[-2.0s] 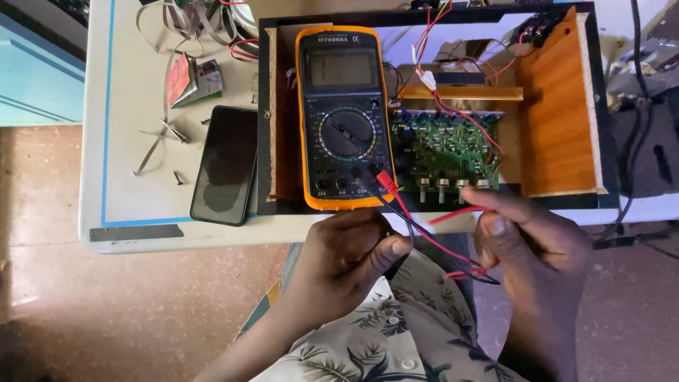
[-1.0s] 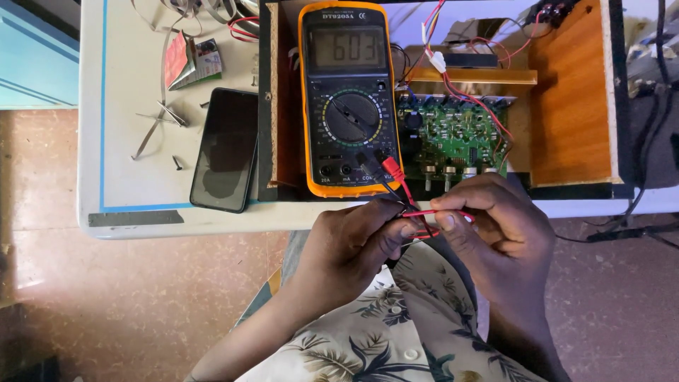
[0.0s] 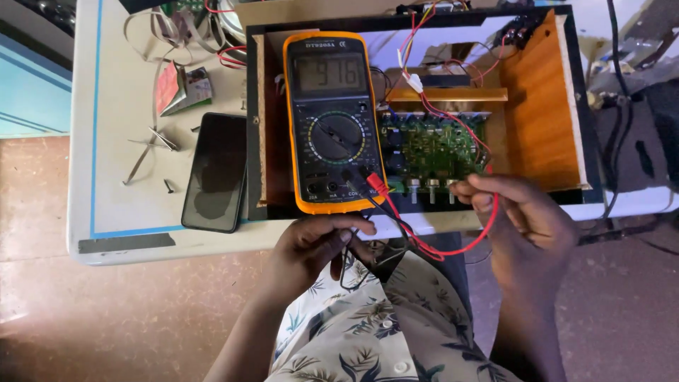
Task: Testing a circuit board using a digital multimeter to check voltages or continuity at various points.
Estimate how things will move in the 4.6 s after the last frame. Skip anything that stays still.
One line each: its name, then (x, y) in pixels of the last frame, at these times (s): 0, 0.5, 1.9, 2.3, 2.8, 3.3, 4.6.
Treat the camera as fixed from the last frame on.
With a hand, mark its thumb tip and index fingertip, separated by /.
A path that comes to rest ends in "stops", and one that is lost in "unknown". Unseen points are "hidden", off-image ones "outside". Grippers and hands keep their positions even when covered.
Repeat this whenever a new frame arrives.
red multimeter test lead: (494, 202) (475, 169) (475, 167) (476, 164) (474, 164) (473, 163) (471, 172)
black multimeter test lead: (348, 240) (395, 223) (410, 190) (413, 189) stops
left hand: (346, 235)/(372, 230) (394, 222)/(411, 202) (413, 175)/(427, 146) (419, 176)/(431, 143) (413, 182)/(431, 153) (419, 178)/(436, 147) (421, 178)/(433, 148)
right hand: (477, 198)/(476, 180) (455, 165)/(471, 161) (451, 149)/(459, 150) (451, 147)/(460, 146) (452, 145)/(460, 145) (450, 147)/(459, 146) (447, 155)/(456, 154)

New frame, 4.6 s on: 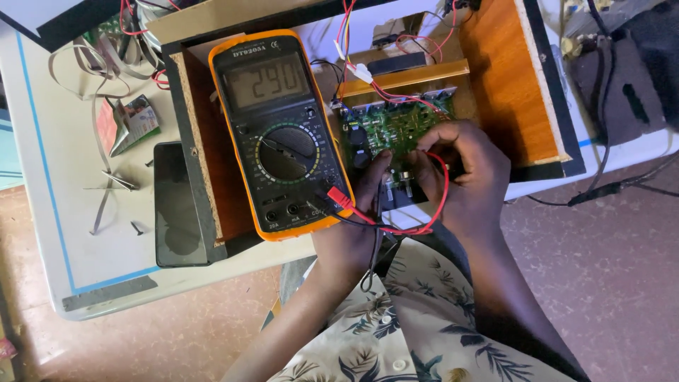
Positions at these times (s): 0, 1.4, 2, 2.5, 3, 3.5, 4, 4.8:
red multimeter test lead: (440, 161) (444, 184) (445, 179) (445, 67) (465, 14) (507, 75) (445, 155) (439, 149)
black multimeter test lead: (381, 189) (368, 197) (335, 244) (379, 220) (341, 221) (380, 211) (382, 161) (376, 152)
green circuit board: (401, 133) (401, 133) (408, 136) (406, 108) (419, 86) (408, 88) (412, 71) (412, 71)
left hand: (387, 178)/(391, 148) (376, 191)/(382, 169) (353, 238)/(374, 224) (389, 205)/(403, 189) (358, 213)/(377, 197) (387, 206)/(394, 188) (387, 161)/(399, 153) (379, 154)/(382, 152)
right hand: (412, 147)/(421, 145) (419, 173)/(408, 152) (422, 193)/(412, 159) (420, 20)/(401, 19) outside (484, 28)/outside (423, 137)/(426, 133) (411, 130)/(426, 132)

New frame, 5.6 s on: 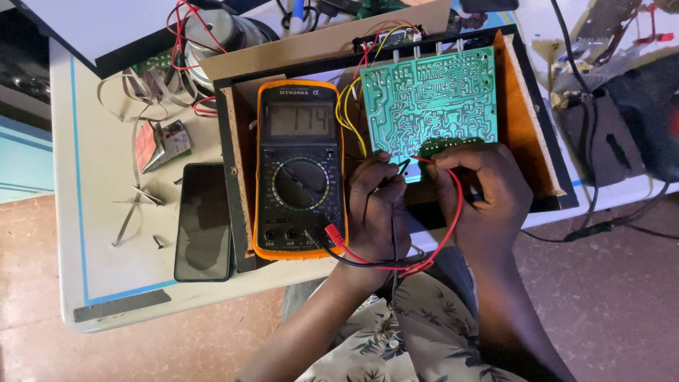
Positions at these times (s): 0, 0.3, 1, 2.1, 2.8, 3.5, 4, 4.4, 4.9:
red multimeter test lead: (453, 176) (459, 172) (453, 176) (457, 176) (463, 176) (480, 177) (471, 175) stops
black multimeter test lead: (399, 176) (403, 177) (400, 175) (400, 175) (401, 176) (413, 176) stops
left hand: (402, 179)/(403, 178) (405, 181)/(406, 182) (404, 179)/(406, 177) (404, 180)/(408, 176) (404, 179)/(407, 176) (415, 182)/(418, 181) (417, 179)/(421, 174) stops
right hand: (430, 159)/(440, 161) (437, 158)/(447, 159) (422, 163)/(438, 161) (430, 160)/(445, 162) (438, 160)/(452, 164) (458, 162)/(473, 168) (450, 156)/(464, 165) stops

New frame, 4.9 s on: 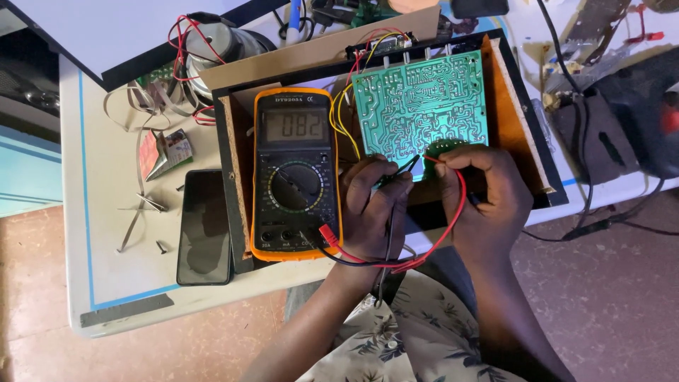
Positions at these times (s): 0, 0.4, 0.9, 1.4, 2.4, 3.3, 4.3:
red multimeter test lead: (459, 175) (466, 175) (467, 174) (460, 175) (461, 174) (492, 192) (484, 170)
black multimeter test lead: (404, 174) (409, 176) (407, 173) (406, 172) (405, 172) (407, 181) (423, 160)
left hand: (408, 179)/(412, 176) (412, 182)/(415, 181) (408, 177)/(411, 175) (409, 176)/(414, 174) (409, 177)/(411, 175) (416, 187)/(418, 182) (423, 173)/(427, 167)
right hand: (439, 158)/(451, 166) (444, 156)/(458, 165) (443, 157)/(457, 164) (435, 156)/(449, 159) (440, 155)/(450, 160) (475, 177)/(484, 175) (476, 151)/(478, 165)

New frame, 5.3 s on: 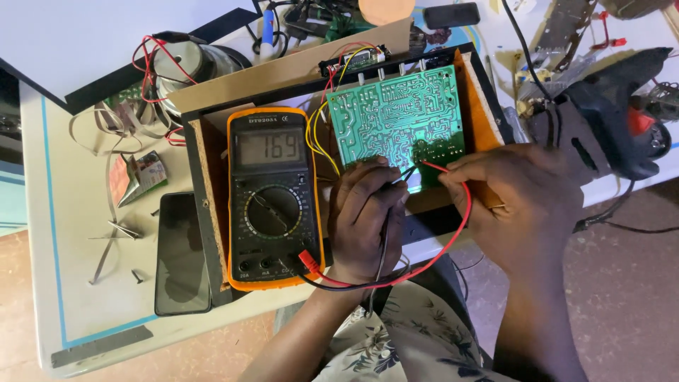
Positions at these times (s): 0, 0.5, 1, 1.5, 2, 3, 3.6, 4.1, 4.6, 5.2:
red multimeter test lead: (464, 185) (468, 183) (460, 188) (459, 187) (459, 186) (464, 185) (464, 184) (474, 178) (475, 176) (473, 182)
black multimeter test lead: (401, 180) (405, 180) (401, 181) (402, 181) (402, 179) (404, 179) (404, 179) (408, 183) (416, 173) (418, 176)
left hand: (399, 198)/(406, 190) (405, 191)/(410, 186) (405, 192)/(409, 185) (405, 192)/(407, 185) (405, 193)/(407, 186) (404, 191)/(408, 186) (403, 193)/(407, 186) (406, 196)/(409, 190) (418, 181)/(423, 181) (420, 184)/(424, 182)
right hand: (444, 166)/(450, 175) (449, 164)/(455, 174) (436, 171)/(452, 178) (437, 167)/(450, 177) (437, 167)/(450, 175) (456, 167)/(454, 180) (454, 164)/(453, 176) (467, 163)/(465, 170) (464, 162)/(465, 167) (476, 166)/(467, 180)

